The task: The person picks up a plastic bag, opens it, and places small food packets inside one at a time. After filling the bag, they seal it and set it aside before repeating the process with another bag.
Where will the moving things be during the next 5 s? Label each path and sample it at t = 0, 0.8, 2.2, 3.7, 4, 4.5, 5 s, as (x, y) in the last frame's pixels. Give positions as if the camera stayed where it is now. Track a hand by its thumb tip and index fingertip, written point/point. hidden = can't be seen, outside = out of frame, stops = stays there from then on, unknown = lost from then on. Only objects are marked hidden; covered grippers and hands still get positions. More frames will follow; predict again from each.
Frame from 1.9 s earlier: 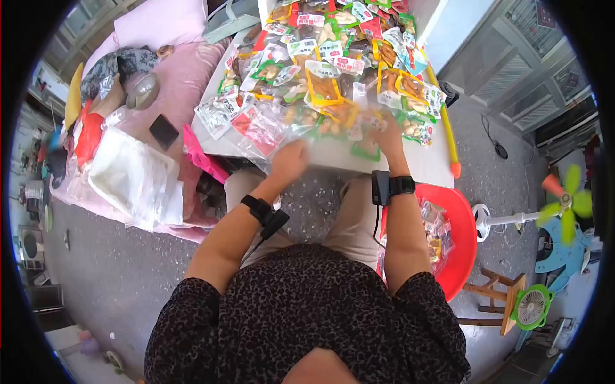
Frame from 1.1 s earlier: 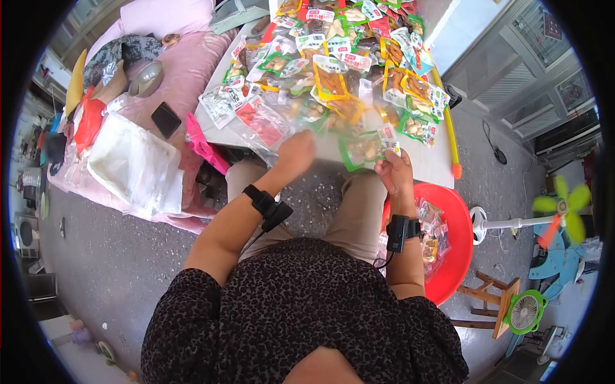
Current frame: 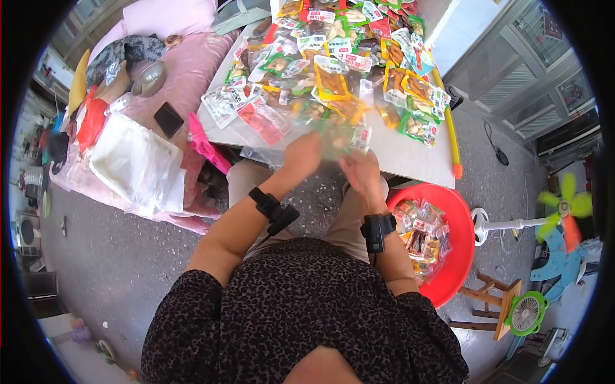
clear zip bag: (277, 137) (279, 137) (278, 129) (283, 138) (288, 136) (291, 131) (293, 127)
green snack packet: (343, 140) (298, 136) (281, 125) (283, 133) (280, 136) stops
green snack packet: (337, 121) (337, 121) (337, 121) (347, 152) (314, 130) (295, 127) (289, 120)
left hand: (319, 141)/(315, 142) (315, 151)/(311, 151) (304, 148)/(304, 145) (323, 145)/(320, 142) (327, 149)/(327, 146) (321, 154)/(321, 150) (309, 146)/(307, 143)
right hand: (353, 150)/(353, 143) (311, 154)/(305, 153) (303, 151)/(299, 149) (355, 154)/(350, 144) (329, 138)/(324, 131) (317, 138)/(311, 138) (332, 126)/(333, 131)

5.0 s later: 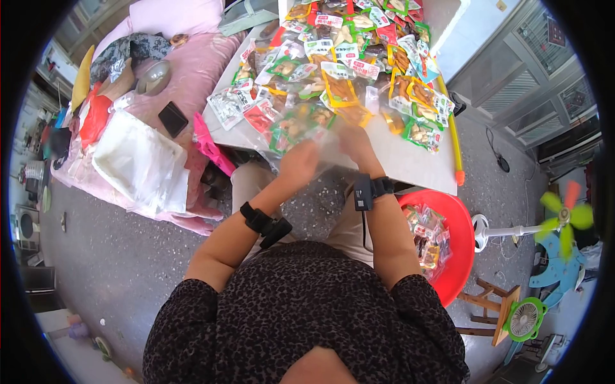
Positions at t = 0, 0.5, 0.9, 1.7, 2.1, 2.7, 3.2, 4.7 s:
clear zip bag: (300, 132) (297, 132) (293, 136) (300, 137) (297, 136) (297, 142) (297, 141) (317, 147)
green snack packet: (321, 116) (329, 122) (367, 160) (368, 154) (358, 157) (355, 170) (313, 145) (294, 132)
left hand: (316, 151)/(314, 148) (311, 152)/(310, 149) (321, 150)/(320, 148) (335, 155)/(332, 155) (334, 153)/(331, 152) (337, 151)/(333, 149) (340, 154)/(337, 153) (304, 154)/(307, 147)
right hand: (338, 131)/(339, 136) (332, 127)/(331, 127) (378, 163)/(377, 160) (394, 160)/(402, 156) (375, 154)/(374, 150) (373, 166)/(372, 161) (332, 151)/(325, 148) (358, 148)/(356, 145)

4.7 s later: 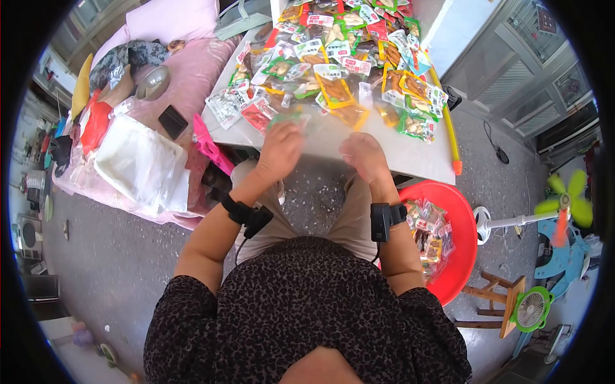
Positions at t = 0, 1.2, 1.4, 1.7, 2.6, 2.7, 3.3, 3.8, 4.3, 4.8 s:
clear zip bag: (312, 139) (344, 205) (350, 217) (357, 217) (409, 240) (418, 230) hidden hidden hidden hidden
green snack packet: (288, 123) (343, 209) (345, 221) (360, 221) hidden hidden hidden hidden hidden hidden
left hand: (299, 146)/(302, 139) (330, 180)/(332, 181) (338, 193)/(340, 194) (335, 189)/(337, 191) (283, 188)/(283, 185) (284, 187)/(284, 184) (283, 186)/(284, 181) (256, 184)/(255, 179) (142, 176)/(136, 172) (142, 172)/(140, 171)
right hand: (352, 138)/(350, 136) (378, 206)/(377, 201) (373, 218)/(374, 211) (385, 224)/(382, 219) (426, 239)/(426, 242) (436, 233)/(437, 235) (401, 211)/(402, 210) (365, 195)/(369, 185) stops

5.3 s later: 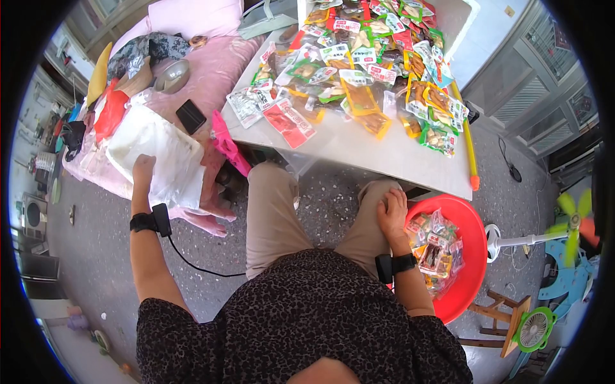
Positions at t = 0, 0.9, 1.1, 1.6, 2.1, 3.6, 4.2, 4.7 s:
clear zip bag: (168, 168) (287, 178) (288, 185) (292, 196) (289, 198) (290, 197) (283, 191) (288, 175)
left hand: (153, 157)/(151, 162) (315, 206)/(310, 207) (316, 205)/(313, 208) (227, 127)/(254, 116) unknown
right hand: (382, 203)/(387, 194) (323, 186)/(319, 187) (324, 189)/(321, 191) (327, 195)/(324, 199) (324, 198)/(321, 202) (322, 197)/(319, 201) (319, 198)/(315, 200) (319, 183)/(316, 188)

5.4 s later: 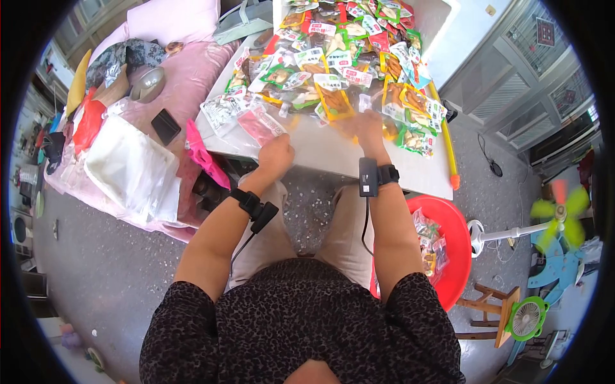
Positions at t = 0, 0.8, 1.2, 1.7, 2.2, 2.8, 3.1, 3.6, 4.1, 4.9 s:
clear zip bag: (252, 123) (257, 120) (264, 126) (267, 127) (267, 129) (276, 133) (277, 131) (273, 127) (273, 127) (278, 137)
yellow snack packet: (332, 97) (321, 98) (330, 140) (326, 141) (329, 147) (312, 139) (294, 137) (280, 127) (280, 127) (283, 136)
yellow snack packet: (346, 125) (346, 125) (346, 125) (346, 125) (346, 125) (346, 125) (346, 125) (345, 121) (347, 124) (348, 145)
left hand: (288, 146)/(285, 144) (288, 146)/(287, 143) (295, 145)/(292, 144) (301, 154)/(300, 153) (302, 154)/(300, 153) (317, 153)/(322, 143) (312, 156)/(314, 149) (302, 155)/(301, 153) (303, 156)/(301, 153) (312, 149)/(309, 149)
right hand: (357, 115)/(356, 116) (328, 113)/(333, 114) (324, 157)/(326, 153) (315, 165)/(312, 162) (353, 143)/(354, 139) (333, 154)/(331, 146) (320, 157)/(317, 157) (331, 131)/(335, 122) (328, 119)/(335, 118) (374, 147)/(367, 137)

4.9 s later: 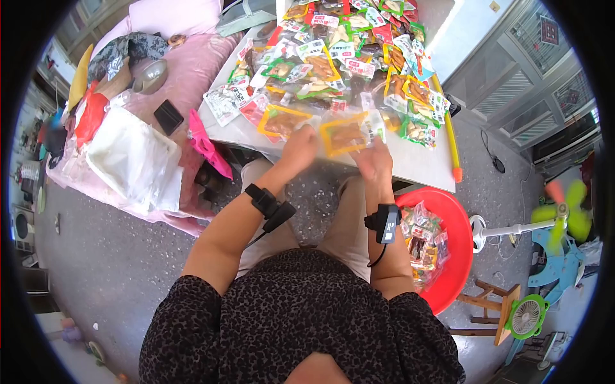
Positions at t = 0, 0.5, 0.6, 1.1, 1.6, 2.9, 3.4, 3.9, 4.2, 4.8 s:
yellow snack packet: (351, 133) (336, 133) (331, 133) (304, 137) (273, 131) (277, 121) (271, 123) stops
yellow snack packet: (396, 91) (396, 91) (396, 91) (396, 91) (396, 91) (396, 83) (385, 99) (391, 111) (391, 101) (365, 146)
right hand: (377, 136)/(370, 126) (357, 139)/(348, 129) (349, 137)/(340, 129) (336, 148)/(333, 149) (309, 152)/(308, 155) (399, 102)/(396, 103) (384, 119)/(382, 118) (396, 138)/(407, 124) (401, 129)/(403, 125) (388, 152)/(384, 142)

